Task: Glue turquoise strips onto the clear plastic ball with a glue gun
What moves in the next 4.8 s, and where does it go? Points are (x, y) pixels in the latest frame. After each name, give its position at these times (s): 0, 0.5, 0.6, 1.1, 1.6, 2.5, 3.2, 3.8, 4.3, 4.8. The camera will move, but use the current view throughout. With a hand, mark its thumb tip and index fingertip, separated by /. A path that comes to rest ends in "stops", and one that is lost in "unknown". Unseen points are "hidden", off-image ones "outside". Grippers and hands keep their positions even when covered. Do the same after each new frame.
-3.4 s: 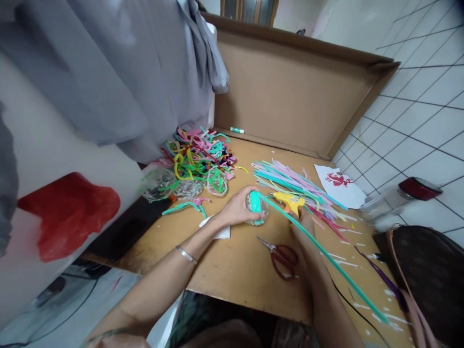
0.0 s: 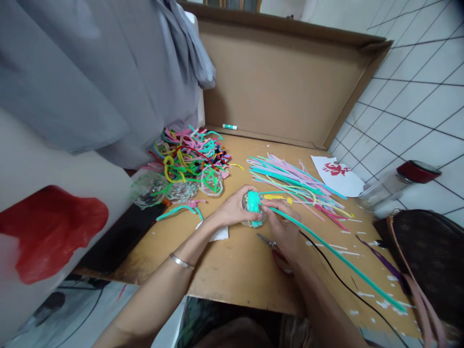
long turquoise strip: (330, 249) (332, 251) (330, 250) (330, 251) (332, 247) (330, 248) (313, 258) (272, 263) (279, 272) (293, 268)
left hand: (261, 217)/(257, 194) (263, 217)/(257, 191) (263, 217)/(257, 190) (265, 219)/(261, 191) (265, 218)/(260, 192) (265, 229)/(262, 197) (261, 223)/(261, 199) (259, 227)/(259, 184) (260, 230)/(258, 178) (260, 229)/(256, 177)
right hand: (266, 207)/(262, 207) (266, 207)/(261, 207) (266, 208)/(261, 208) (267, 208)/(262, 206) (267, 208)/(262, 205) (267, 206)/(263, 204) (266, 208)/(262, 204) (271, 198)/(259, 193) (269, 197)/(257, 197) (282, 192)/(259, 194)

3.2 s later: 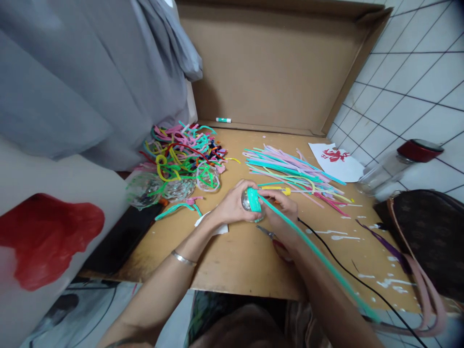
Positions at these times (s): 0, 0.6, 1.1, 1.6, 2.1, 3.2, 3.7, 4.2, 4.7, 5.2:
long turquoise strip: (312, 246) (272, 253) (279, 261) (292, 257) (292, 259) (329, 241) (345, 235) (335, 246) (283, 249) (301, 201)
left hand: (260, 215)/(258, 191) (258, 219)/(255, 176) (259, 222)/(253, 170) (259, 221)/(251, 169) (259, 220)/(253, 172) (257, 218)/(258, 190) (258, 218)/(259, 193) (261, 225)/(259, 193) (261, 216)/(259, 192) (259, 209)/(257, 189)
right hand: (262, 200)/(259, 196) (268, 189)/(255, 185) (266, 189)/(253, 189) (278, 182)/(255, 186) (275, 184)/(262, 180) (263, 199)/(260, 200) (263, 198)/(260, 200) (263, 197)/(262, 199) (261, 196)/(259, 197) (261, 192)/(258, 192)

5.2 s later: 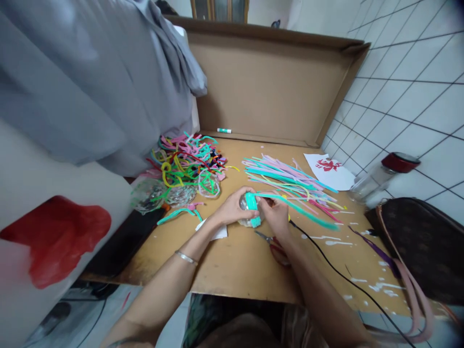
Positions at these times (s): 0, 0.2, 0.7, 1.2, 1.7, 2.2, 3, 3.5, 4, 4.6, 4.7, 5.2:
long turquoise strip: (296, 207) (286, 212) (283, 211) (283, 212) (278, 209) (278, 208) (275, 215) (282, 212) (284, 217) (287, 208) (293, 212) (294, 213)
yellow glue gun: (279, 197) (279, 197) (279, 197) (279, 197) (275, 200) (278, 200) (285, 187) (282, 188) (280, 189) stops
right hand: (259, 198)/(256, 199) (258, 196)/(256, 197) (263, 196)/(260, 196) (279, 193)/(277, 192) (273, 203)/(283, 202) (275, 206)/(284, 202) (284, 198)/(292, 193) (282, 198)/(290, 194) (281, 198)/(288, 196) (282, 199)/(287, 199) stops

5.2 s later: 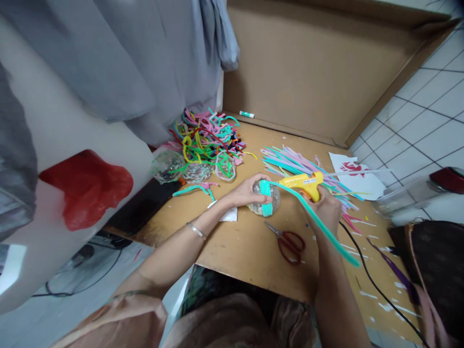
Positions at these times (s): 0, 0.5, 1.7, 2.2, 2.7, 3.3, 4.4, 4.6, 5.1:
long turquoise strip: (312, 213) (311, 215) (299, 218) (298, 225) (303, 229) (301, 232) (304, 237) (309, 224) (320, 220)
yellow glue gun: (306, 184) (306, 184) (303, 186) (299, 191) (295, 194) (302, 194) (313, 198) stops
right hand: (304, 194)/(308, 198) (304, 194)/(308, 198) (301, 191)/(302, 197) (300, 197)/(301, 195) (296, 200)/(299, 201) (308, 206)/(306, 202) (293, 174)/(289, 172) (294, 174)/(290, 169) (283, 191)/(276, 190)

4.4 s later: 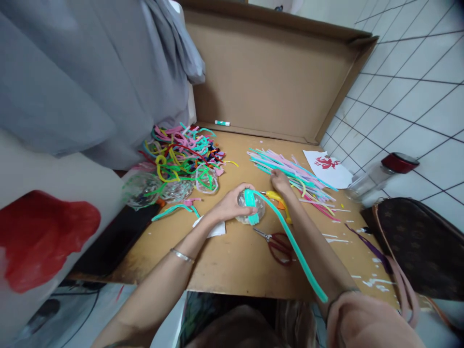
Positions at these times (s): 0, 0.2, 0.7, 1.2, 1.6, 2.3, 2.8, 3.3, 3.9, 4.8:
long turquoise strip: (291, 236) (293, 222) (300, 218) (317, 223) (315, 225) (312, 226) stops
right hand: (274, 175)/(270, 174) (274, 176)/(269, 171) (264, 196)/(258, 196) (266, 201)/(265, 201) (264, 204)/(264, 205) (261, 206)/(261, 208) stops

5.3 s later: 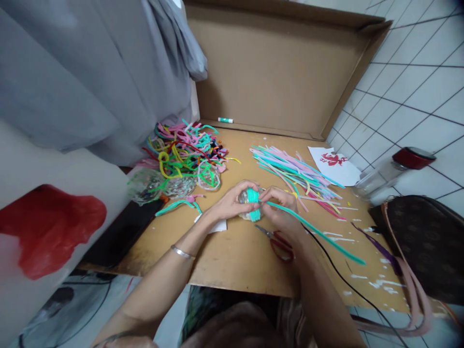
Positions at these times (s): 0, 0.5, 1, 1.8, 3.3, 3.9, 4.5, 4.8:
long turquoise strip: (310, 226) (311, 227) (307, 228) (265, 251) (311, 207) (311, 208) (299, 226) (299, 191)
left hand: (258, 206)/(257, 194) (260, 212)/(258, 195) (259, 219)/(258, 194) (258, 219)/(257, 195) (256, 212)/(254, 191) (255, 212)/(252, 190) (255, 210)/(253, 190) (255, 205)/(251, 186)
right hand: (260, 203)/(262, 207) (262, 203)/(263, 205) (262, 203)/(260, 205) (264, 190)/(254, 188) (258, 194)/(257, 198) (257, 195)/(256, 199) (254, 198)/(253, 198) (277, 184)/(273, 182)

